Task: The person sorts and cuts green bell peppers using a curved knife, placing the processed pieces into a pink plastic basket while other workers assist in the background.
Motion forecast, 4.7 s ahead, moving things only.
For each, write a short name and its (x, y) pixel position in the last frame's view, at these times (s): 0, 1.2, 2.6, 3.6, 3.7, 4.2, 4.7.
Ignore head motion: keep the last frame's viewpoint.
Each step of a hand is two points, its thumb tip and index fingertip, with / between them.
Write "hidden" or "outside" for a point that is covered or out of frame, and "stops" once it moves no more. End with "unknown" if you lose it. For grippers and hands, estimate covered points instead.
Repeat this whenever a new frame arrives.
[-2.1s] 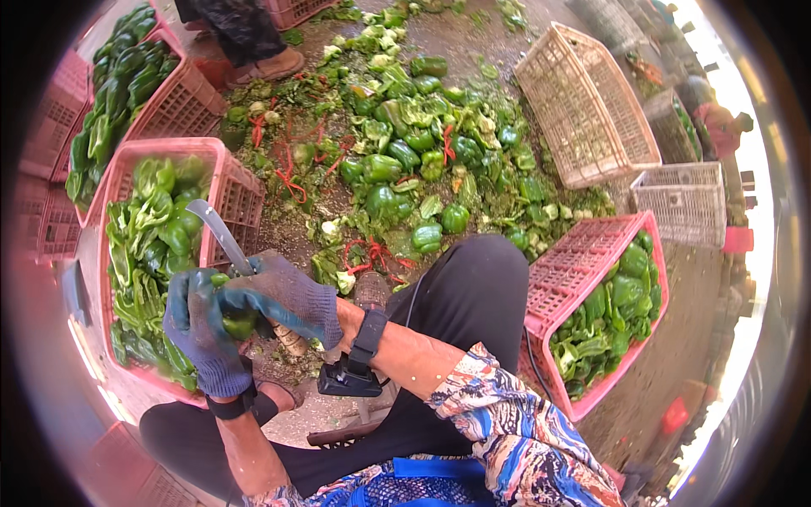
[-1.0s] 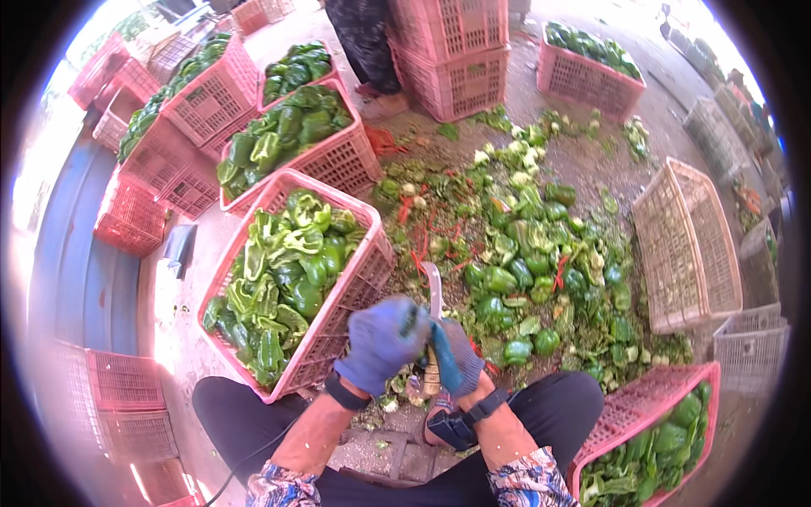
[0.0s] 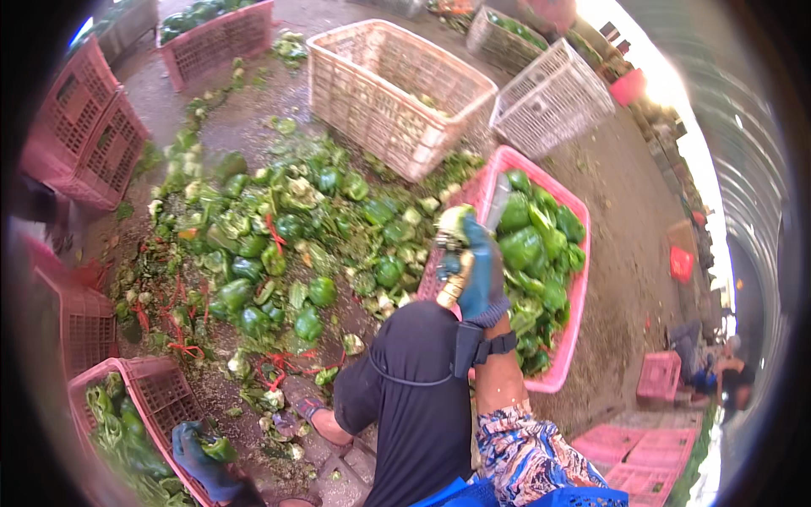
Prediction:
curved knife with wooden handle: (471, 253) (318, 293) (316, 287) (370, 358) (382, 363) (360, 347) (334, 296)
small round green bell pepper: (309, 324) (309, 324) (309, 324) (309, 324) (309, 324) (310, 354) (297, 360)
left hand: (183, 432)/(193, 430) (151, 472)/(154, 481) (293, 360)/(286, 357) (157, 478)/(143, 474) (196, 430)/(182, 418) (319, 374)/(301, 349) (311, 371)/(293, 361)
right hand: (469, 220)/(448, 224) (307, 307)/(315, 314) (313, 307)/(319, 305) (365, 366)/(363, 366) (371, 369)/(369, 365) (350, 362)/(352, 356) (321, 313)/(331, 312)

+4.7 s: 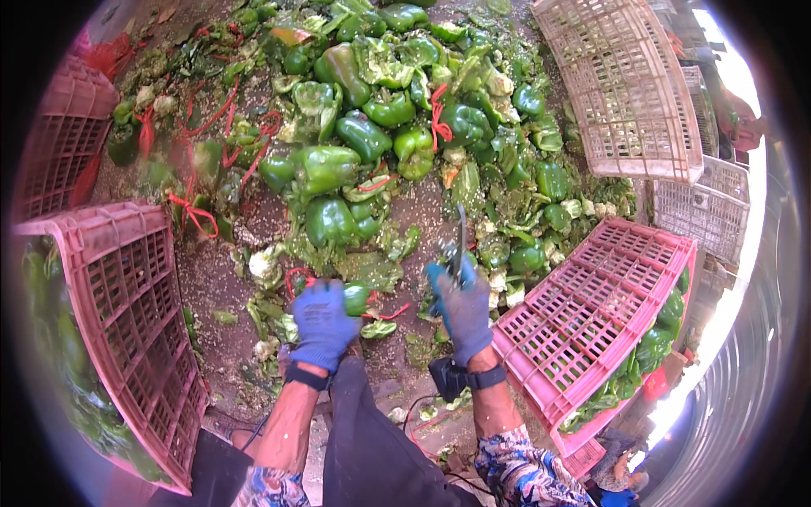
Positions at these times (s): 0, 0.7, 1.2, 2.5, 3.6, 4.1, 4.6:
curved knife with wooden handle: (459, 253) (400, 140) (370, 146) (322, 273) (274, 294) (159, 342) (108, 429)
small round green bell pepper: (351, 299) (288, 294) (285, 297) hidden hidden hidden (274, 321)
dark green bell pepper: (364, 136) (364, 136) (367, 149) (288, 306) (233, 326) (140, 400) (88, 473)
left hand: (355, 312)/(339, 290) (302, 319)/(271, 280) (299, 308)/(271, 276) (271, 282)/(293, 267) (257, 343)/(239, 306) (202, 409)/(142, 360) (120, 465)/(81, 456)
right hand: (430, 266)/(438, 267) (396, 165)/(414, 146) (366, 173)/(389, 163) (315, 327)/(299, 276) (271, 354)/(261, 307) (212, 404)/(127, 331) (146, 463)/(122, 439)

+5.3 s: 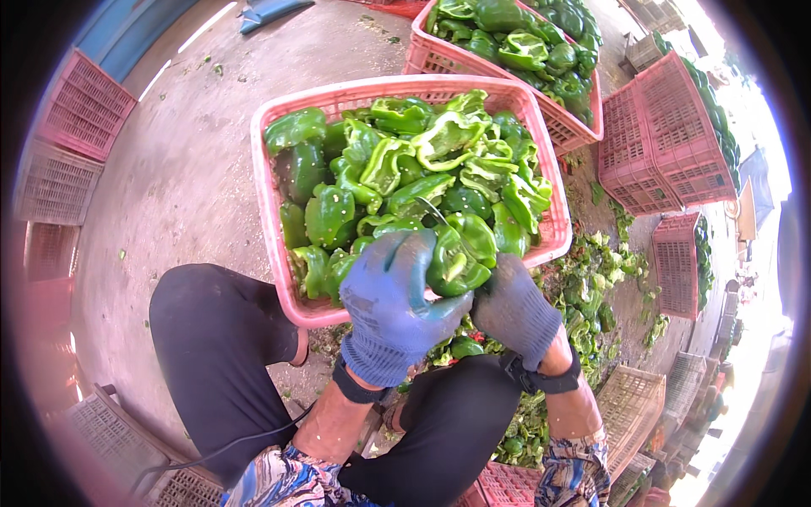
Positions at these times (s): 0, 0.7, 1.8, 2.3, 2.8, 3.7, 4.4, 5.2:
curved knife with wooden handle: (450, 231) (438, 234) (522, 295) (522, 294) (575, 385) (604, 448) (509, 411) (527, 376)
dark green bell pepper: (459, 256) (360, 247) (476, 310) (423, 276) hidden hidden hidden hidden
large light green bell pepper: (539, 339) (539, 339) (539, 339) (539, 339) (539, 339) (539, 339) (530, 336) (533, 358)
left hand: (456, 286)/(428, 238) (369, 284)/(363, 206) (467, 342)/(492, 284) (416, 324)/(433, 264) (288, 178)/(290, 160) (443, 265)/(451, 222) (523, 348)/(540, 326) (525, 381)/(543, 335)
right hand: (466, 284)/(458, 268) (381, 258)/(382, 235) (479, 335)/(500, 291) (488, 316)/(498, 298) (466, 322)/(473, 300) (620, 441)/(616, 428) (507, 405)/(501, 398) (541, 372)/(526, 356)

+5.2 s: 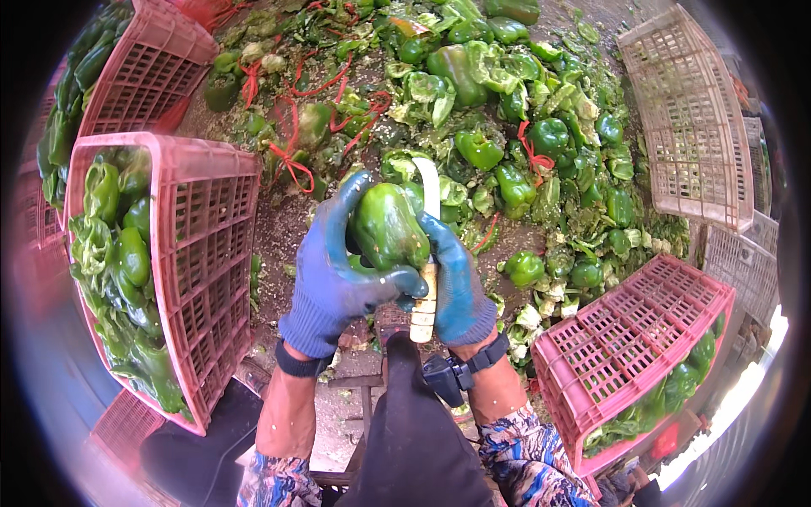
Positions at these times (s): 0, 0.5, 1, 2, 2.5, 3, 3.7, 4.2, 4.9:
curved knife with wooden handle: (428, 247) (390, 262) (391, 269) (353, 289) (389, 273) (368, 269) (322, 292) (320, 292) hidden
large light green bell pepper: (389, 228) (319, 251) (300, 299) (304, 294) (236, 294) (297, 285) (272, 273) (257, 291) (82, 379)
left hand: (413, 275)/(362, 182) (313, 271)/(327, 220) (352, 335)/(296, 236) (301, 315)/(277, 263) (240, 333)/(264, 244) (329, 303)/(294, 250) (247, 267)/(279, 263) (242, 280)/(274, 274) (85, 383)/(102, 341)
right hand: (439, 221)/(402, 218) (377, 299)/(379, 233) (350, 328)/(350, 261) (365, 314)/(361, 297) (367, 314)/(352, 276) (352, 314)/(346, 252) (341, 319)/(334, 264) (343, 311)/(333, 274) (172, 332)/(119, 268)

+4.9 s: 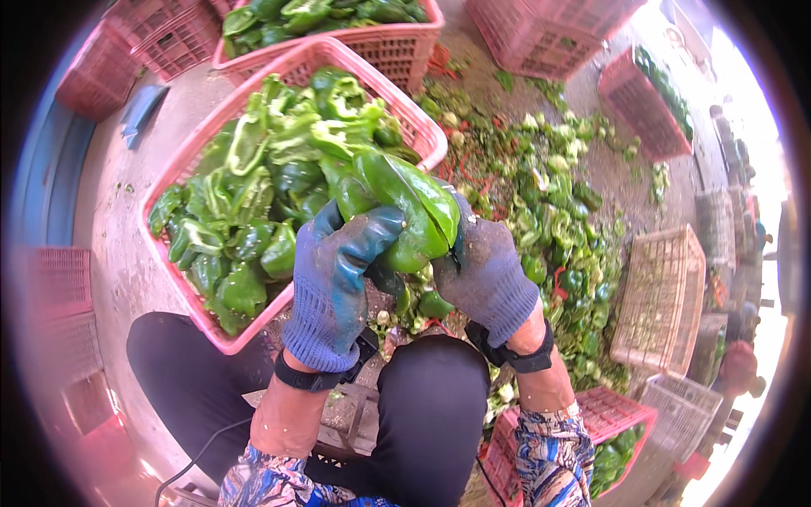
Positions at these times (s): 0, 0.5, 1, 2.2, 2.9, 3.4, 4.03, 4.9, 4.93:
curved knife with wooden handle: hidden hidden (239, 270) (345, 182) (607, 260) (591, 324) (514, 340) (539, 308) (528, 305)
large light green bell pepper: (403, 209) (271, 218) (216, 262) (164, 192) hidden hidden hidden hidden hidden
left hand: (385, 212)/(393, 206) (214, 235)/(231, 201) (198, 249)/(237, 223) (174, 190)/(167, 191) (171, 155)/(144, 150) (442, 293)/(443, 275) (481, 298)/(480, 272) (499, 269)/(494, 261) (497, 268)/(491, 261)
right hand: (425, 250)/(431, 187) (329, 226)/(324, 194) (243, 303)/(210, 255) (309, 224)/(323, 199) (598, 239)/(583, 231) (601, 310)/(588, 307) (500, 339)/(498, 332) (512, 315)/(532, 275) (504, 318)/(527, 277)

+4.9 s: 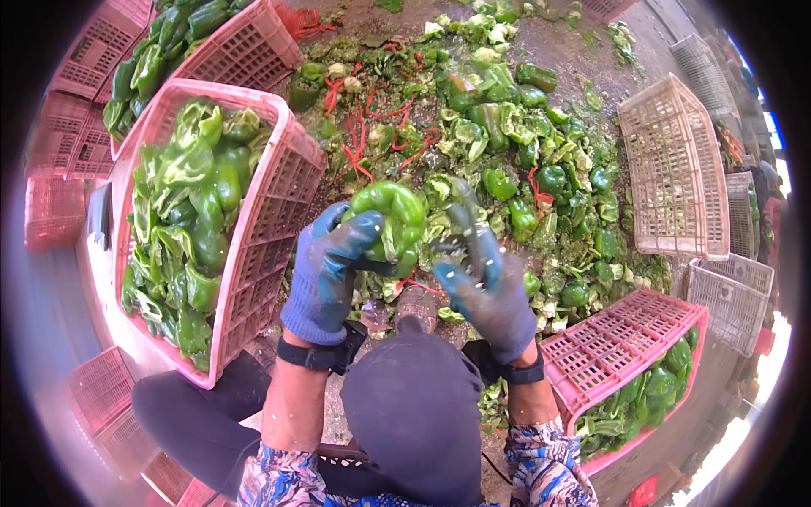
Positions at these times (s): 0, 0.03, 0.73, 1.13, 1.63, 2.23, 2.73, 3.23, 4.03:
curved knife with wooden handle: (471, 241) (455, 242) (336, 209) (202, 222) (186, 238) (149, 288) (196, 249) (206, 254) (210, 248)
plump green bell pepper: (385, 222) (381, 221) (269, 225) (125, 272) (122, 302) (129, 319) (201, 273) (205, 282) (204, 300)
left hand: (373, 217)/(387, 205) (370, 218)/(383, 207) (283, 236)/(272, 211) (137, 276)/(136, 255) (130, 312)/(131, 285) (122, 332)/(134, 270) (192, 276)/(203, 253) (207, 285)/(204, 262) (111, 244)/(108, 250)
right hand: (433, 264)/(447, 201) (426, 270)/(440, 205) (347, 256)/(346, 228) (216, 241)/(205, 215) (197, 244)/(206, 235) (150, 338)/(155, 292) (210, 305)/(217, 287) (221, 311)/(227, 294) (208, 315)/(218, 274)

